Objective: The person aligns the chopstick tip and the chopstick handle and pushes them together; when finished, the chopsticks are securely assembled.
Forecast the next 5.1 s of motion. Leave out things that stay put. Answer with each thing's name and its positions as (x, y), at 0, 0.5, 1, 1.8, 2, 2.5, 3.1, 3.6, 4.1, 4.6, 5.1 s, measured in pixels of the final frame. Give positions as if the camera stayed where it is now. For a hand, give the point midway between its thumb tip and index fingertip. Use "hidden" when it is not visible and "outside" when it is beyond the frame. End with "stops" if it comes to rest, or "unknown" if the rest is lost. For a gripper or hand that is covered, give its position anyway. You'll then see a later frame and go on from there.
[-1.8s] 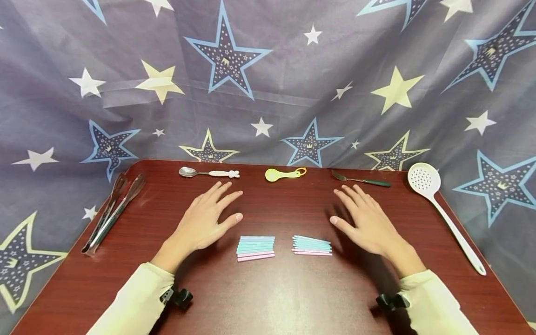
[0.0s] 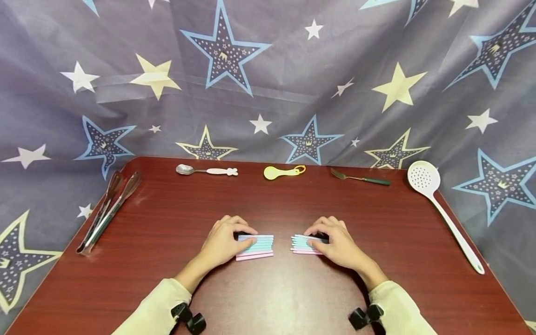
lavender chopstick handle: (256, 236) (255, 237) (253, 235) (263, 214) (265, 214) (266, 215) (266, 218) (267, 218) (269, 222) (269, 222) (268, 216)
lavender chopstick tip: (311, 238) (310, 238) (310, 237) (316, 215) (312, 215) (310, 216) (305, 218) (304, 219) (304, 221) (302, 221) (304, 216)
left hand: (252, 237) (251, 236) (250, 233) (259, 214) (263, 215) (262, 215) (263, 217) (264, 219) (267, 222) (267, 222) (263, 217)
right hand: (301, 238) (302, 238) (303, 237) (300, 216) (297, 215) (294, 217) (291, 220) (290, 221) (291, 222) (289, 223) (294, 219)

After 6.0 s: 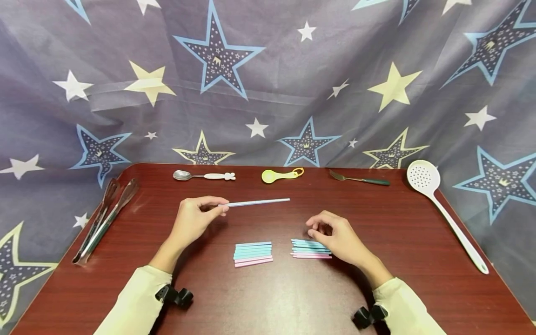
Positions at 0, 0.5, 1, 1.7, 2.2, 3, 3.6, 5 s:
lavender chopstick handle: (235, 204) (219, 195) stops
lavender chopstick tip: (272, 201) (251, 188) (247, 190) stops
lavender chopstick handle: (254, 244) (254, 244) (254, 244) (254, 244) (254, 244) (254, 244) (253, 243) (255, 220)
lavender chopstick tip: (310, 242) (310, 242) (310, 242) (310, 242) (310, 242) (310, 242) (310, 242) (316, 223)
left hand: (223, 205) (210, 195) (206, 194) (205, 194) (232, 208) (251, 240) (251, 244) (254, 220)
right hand: (302, 230) (300, 240) (300, 243) (300, 242) (300, 242) (300, 242) (300, 243) (305, 222)

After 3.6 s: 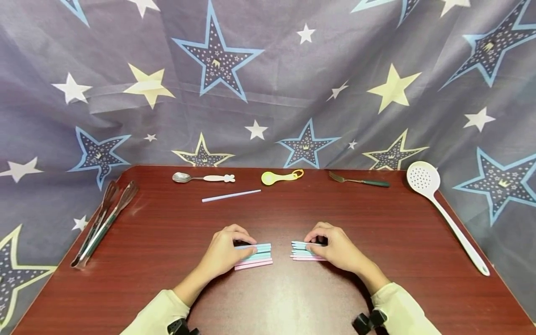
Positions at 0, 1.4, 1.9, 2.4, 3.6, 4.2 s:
lavender chopstick handle: (253, 246) (254, 223) (260, 218) (261, 219) (262, 223) (265, 218)
lavender chopstick tip: (310, 244) (316, 225) (309, 216) (305, 217) (302, 221) (305, 217)
left hand: (251, 246) (254, 222) (259, 218) (261, 220) (263, 223) (258, 219)
right hand: (300, 245) (305, 224) (299, 216) (295, 218) (291, 222) (294, 218)

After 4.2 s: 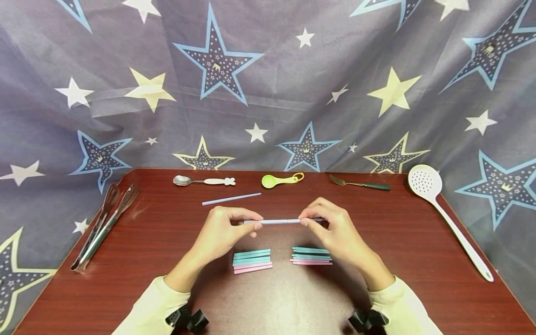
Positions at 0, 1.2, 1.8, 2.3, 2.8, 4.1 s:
lavender chopstick handle: (265, 221) (238, 216) (218, 208) stops
lavender chopstick tip: (305, 221) (278, 215) (252, 203) (246, 199) stops
left hand: (257, 222) (230, 216) (211, 208) (208, 205) (209, 206) (214, 207)
right hand: (294, 221) (307, 227) (307, 243) (307, 247) stops

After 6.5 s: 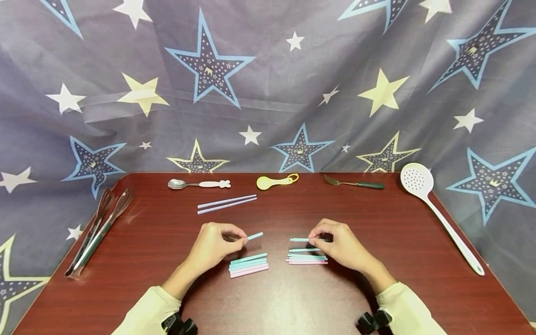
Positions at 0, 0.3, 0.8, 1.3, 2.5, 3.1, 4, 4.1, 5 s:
light blue chopstick handle: (245, 239) (248, 228) (253, 225) (255, 229) (258, 232) (258, 231) (258, 226) stops
light blue chopstick tip: (310, 240) (308, 229) (304, 224) (301, 226) (297, 229) stops
left hand: (242, 239) (245, 229) (249, 225) (252, 228) (255, 231) (256, 230) (255, 227) (256, 226) (241, 226)
right hand: (304, 240) (301, 228) (298, 224) (295, 226) (292, 230) (291, 231) (292, 227) stops

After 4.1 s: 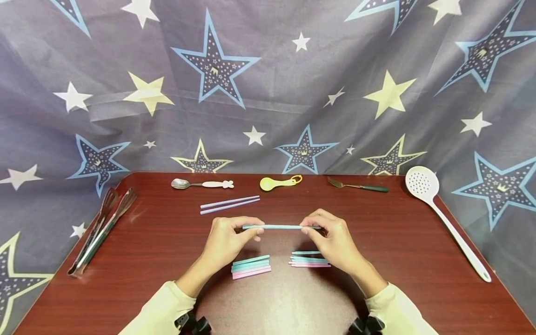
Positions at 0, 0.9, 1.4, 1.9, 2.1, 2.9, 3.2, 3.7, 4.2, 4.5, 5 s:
light blue chopstick handle: (262, 227) (260, 226) (231, 217) (219, 213) stops
light blue chopstick tip: (301, 227) (299, 227) (268, 214) (252, 206) (249, 206) stops
left hand: (259, 228) (245, 227) (217, 218) (208, 213) (207, 213) (204, 215) (206, 215) (245, 249) (249, 261) stops
right hand: (295, 228) (299, 229) (305, 238) (306, 247) stops

